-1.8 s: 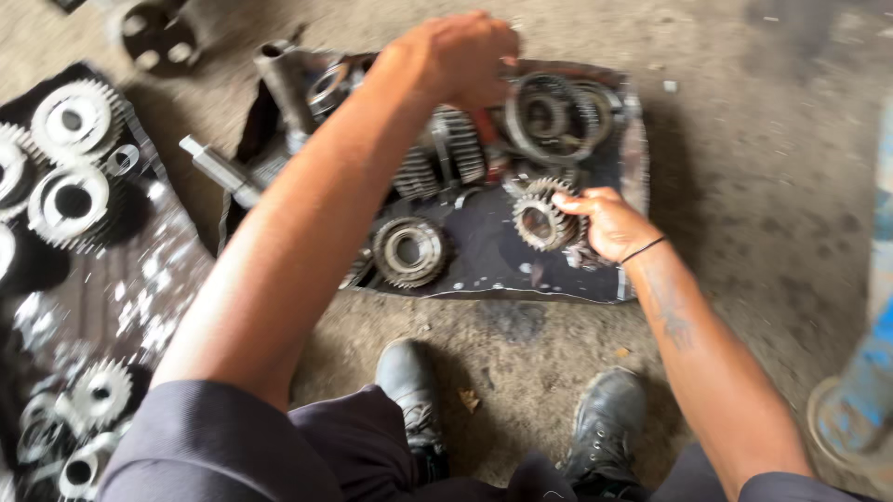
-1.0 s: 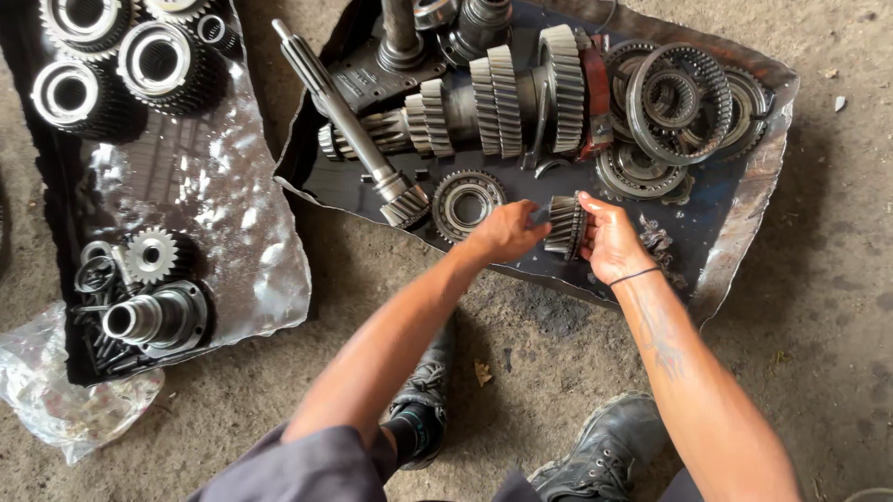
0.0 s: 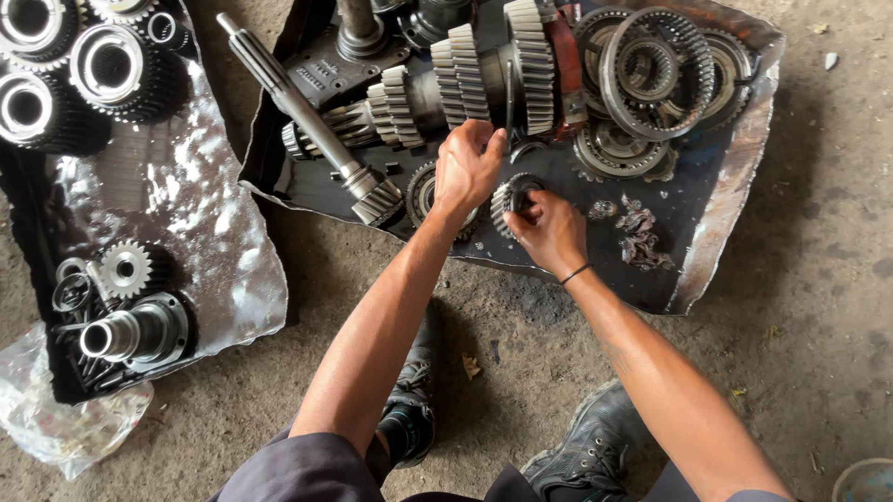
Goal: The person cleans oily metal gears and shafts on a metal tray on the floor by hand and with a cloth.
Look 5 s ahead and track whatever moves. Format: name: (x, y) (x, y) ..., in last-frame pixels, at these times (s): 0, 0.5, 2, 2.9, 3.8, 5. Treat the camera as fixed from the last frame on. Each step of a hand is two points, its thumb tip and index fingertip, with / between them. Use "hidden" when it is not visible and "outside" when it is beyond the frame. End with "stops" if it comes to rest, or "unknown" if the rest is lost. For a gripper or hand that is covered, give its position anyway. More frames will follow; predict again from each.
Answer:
small helical steel gear: (516, 205) (521, 203) (527, 226) stops
flat toothed steel disc: hidden hidden (557, 176) (535, 192) (521, 190) (623, 230)
thin dark synchronizer ring: hidden hidden (501, 191) (520, 202) (692, 169) (726, 194)
left hand: (501, 132)/(490, 132) (497, 133)/(485, 132) (540, 169)/(537, 142) (528, 179)/(536, 134) (516, 175)/(518, 146) (637, 214)/(621, 184)
right hand: (509, 221)/(526, 218) (505, 241)/(515, 211) (564, 183)/(560, 129) (580, 206)/(571, 141) (658, 175)/(730, 129) (686, 234)/(692, 253)

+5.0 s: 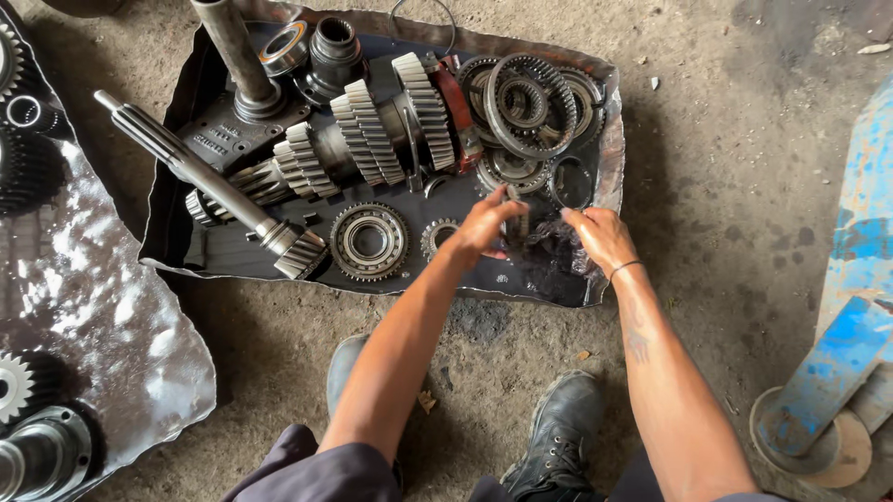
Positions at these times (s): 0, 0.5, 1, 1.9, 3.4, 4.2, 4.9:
small helical steel gear: (442, 240) (442, 240) (442, 240) (441, 219) (496, 212) (514, 217) (510, 213)
oily crumpled cloth: (561, 245) (562, 216) (540, 242) (476, 214) (502, 203) (533, 195) (521, 182)
left hand: (523, 207)/(507, 185) (511, 212)/(491, 191) (437, 230)/(433, 207) (454, 235)/(431, 201) (484, 198)/(497, 208) (512, 202)/(506, 216) (502, 191)/(525, 211)
right hand: (568, 215)/(577, 230) (549, 235)/(564, 220) (527, 264)/(541, 238) (480, 251)/(466, 211) (507, 211)/(507, 195) (541, 195)/(533, 191) (527, 185)/(526, 184)

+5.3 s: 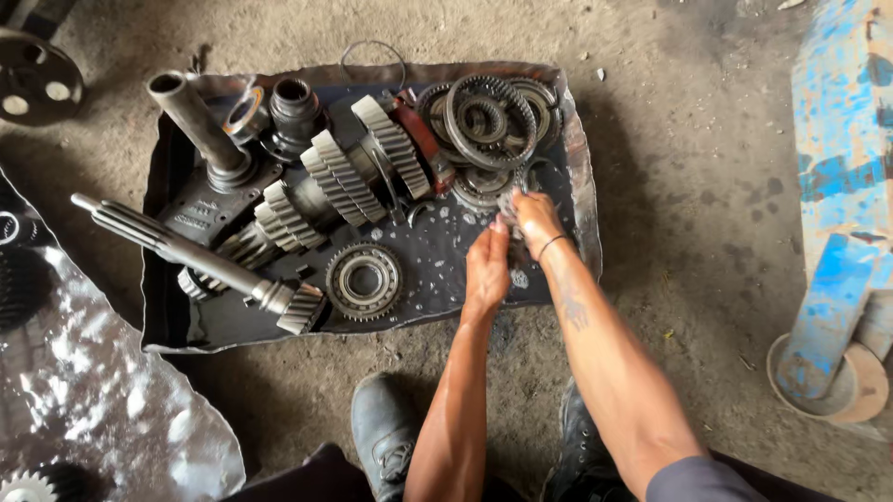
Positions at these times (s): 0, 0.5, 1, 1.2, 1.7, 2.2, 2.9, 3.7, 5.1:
small helical steel gear: (509, 230) (509, 232) (491, 229) (503, 233) (504, 229) (505, 221) (498, 229) (470, 224) (468, 221)
oily crumpled cloth: (509, 205) (509, 211) (502, 193) (507, 200) (524, 200) (511, 181) (500, 184) (491, 226) (482, 229)
left hand: (502, 224)/(512, 242) (508, 226)/(505, 226) (483, 210)/(506, 226) (489, 218)/(501, 238) (490, 218)/(495, 242) (489, 208)/(511, 225) (481, 215)/(491, 226) (461, 208)/(471, 229) (454, 213)/(468, 231)
right hand: (518, 191)/(511, 202) (515, 195)/(506, 203) (504, 196)/(507, 196) (512, 193)/(509, 198) (524, 202)/(524, 205) (523, 168)/(510, 180) (505, 176)/(496, 180) (483, 223)/(491, 215) (482, 230)/(484, 225)

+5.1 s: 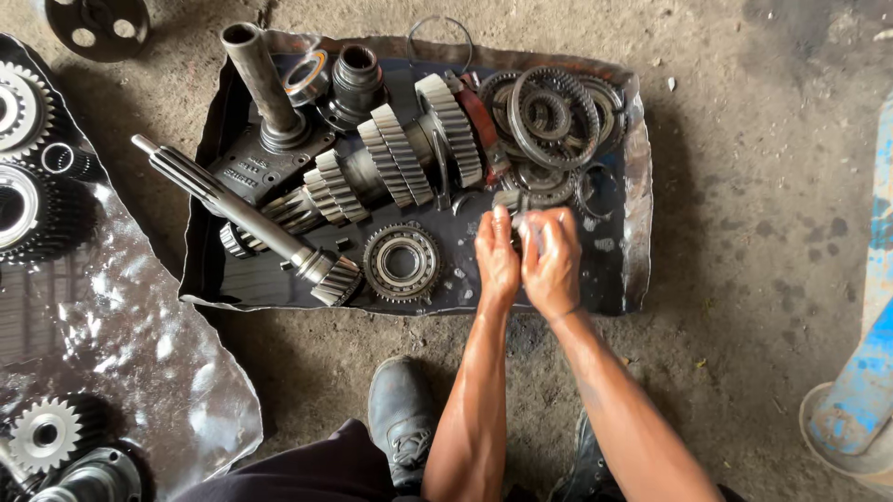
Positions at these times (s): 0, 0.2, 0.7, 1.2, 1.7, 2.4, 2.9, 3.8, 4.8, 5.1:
small helical steel gear: (511, 218) (526, 213) (520, 218) (555, 215) (524, 232) (521, 241) (512, 243) (490, 237) (476, 225) (476, 226)
oily crumpled cloth: (527, 227) (551, 188) (538, 233) (572, 203) (545, 218) (536, 219) (548, 219) (521, 235) (499, 243) (499, 236)
left hand: (498, 208)/(508, 227) (526, 212)/(524, 231) (514, 210)/(512, 221) (556, 230)/(541, 232) (508, 206)/(528, 220) (503, 215)/(518, 227) (484, 228)/(506, 231) (454, 232)/(478, 231) (457, 201)/(474, 225) (456, 202)/(473, 226)
right hand: (528, 228)/(530, 223) (550, 183)/(551, 185) (535, 232)/(541, 225) (570, 203)/(564, 200) (540, 223)/(547, 213) (540, 223)/(541, 211) (540, 220)/(543, 210) (523, 237)/(524, 234) (506, 251)/(496, 221) (506, 244)/(497, 219)

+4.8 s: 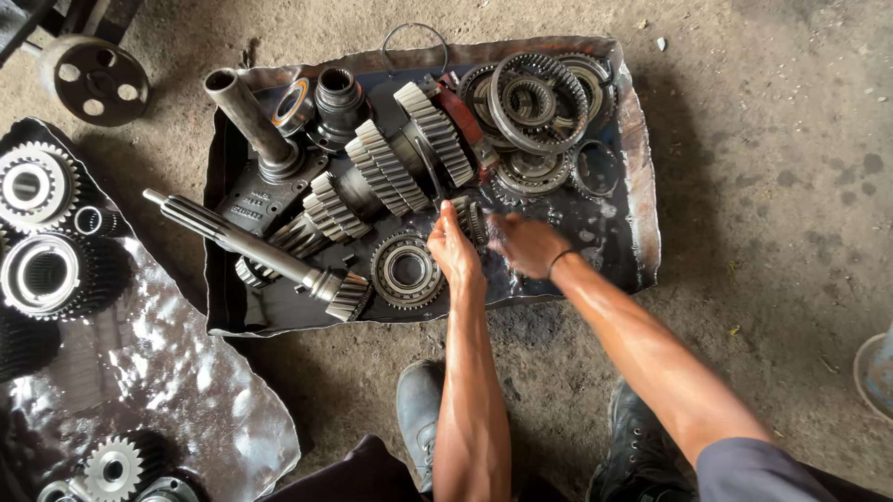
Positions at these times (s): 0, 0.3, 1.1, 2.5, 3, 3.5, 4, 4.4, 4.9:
small helical steel gear: (467, 223) (468, 224) (511, 225) (528, 228) (494, 225) (488, 227) (484, 227) (495, 227) (496, 227)
oily crumpled cloth: (498, 237) (496, 231) (525, 199) (547, 213) (555, 237) (561, 262) (607, 239) (607, 171) (564, 239)
flat toothed steel disc: hidden hidden hidden hidden hidden hidden (575, 258) (573, 170) (581, 174)
left hand: (446, 202)/(466, 223) (444, 203)/(465, 225) (496, 213)/(515, 216) (503, 203)/(516, 220) (465, 212)/(485, 213) (457, 207)/(476, 210) (452, 208)/(471, 206) (464, 209)/(477, 207) (466, 207)/(480, 205)
right hand: (505, 245)/(493, 216) (504, 237)/(493, 214) (512, 205)/(514, 199) (543, 234)/(547, 222) (536, 246)/(551, 250) (563, 269)/(572, 254) (584, 245)/(593, 244) (584, 188)/(601, 180) (550, 242)/(581, 217)

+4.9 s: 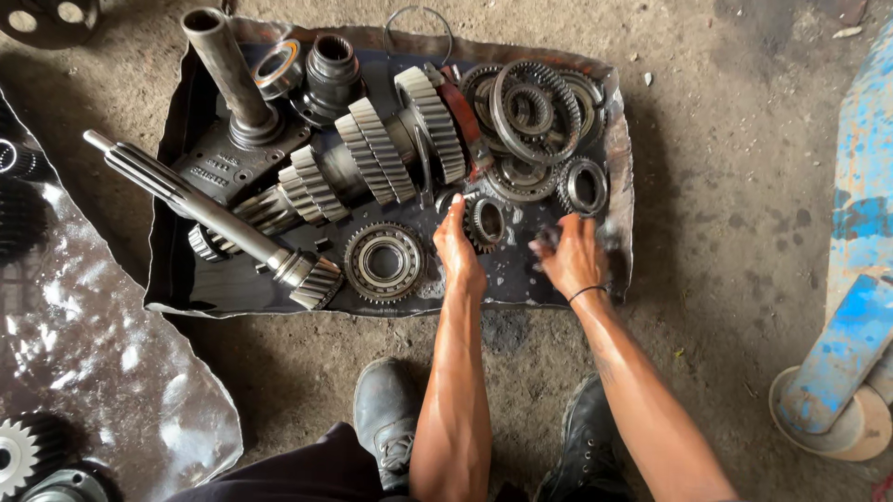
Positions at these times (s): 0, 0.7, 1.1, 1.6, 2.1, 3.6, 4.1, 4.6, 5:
small helical steel gear: (484, 223) (487, 223) (483, 226) (487, 224) (494, 231) (500, 218) (526, 230) (519, 232) (507, 229)
oily crumpled cloth: (547, 243) (553, 247) (548, 236) (575, 238) (528, 227) (519, 244) (559, 240) (561, 209) (552, 208)
left hand: (458, 199)/(468, 200) (461, 201)/(468, 201) (459, 202)/(472, 202) (464, 201)/(477, 204) (471, 212)/(488, 213) (469, 204)/(487, 205) (484, 201)/(510, 207) stops
right hand: (534, 244)/(566, 223) (544, 253)/(562, 222) (539, 236)/(568, 193) (575, 247)/(582, 227) (559, 201)/(541, 201) (529, 261)/(518, 245) (563, 227)/(552, 213) (558, 204)/(563, 189) (540, 225)/(557, 196)

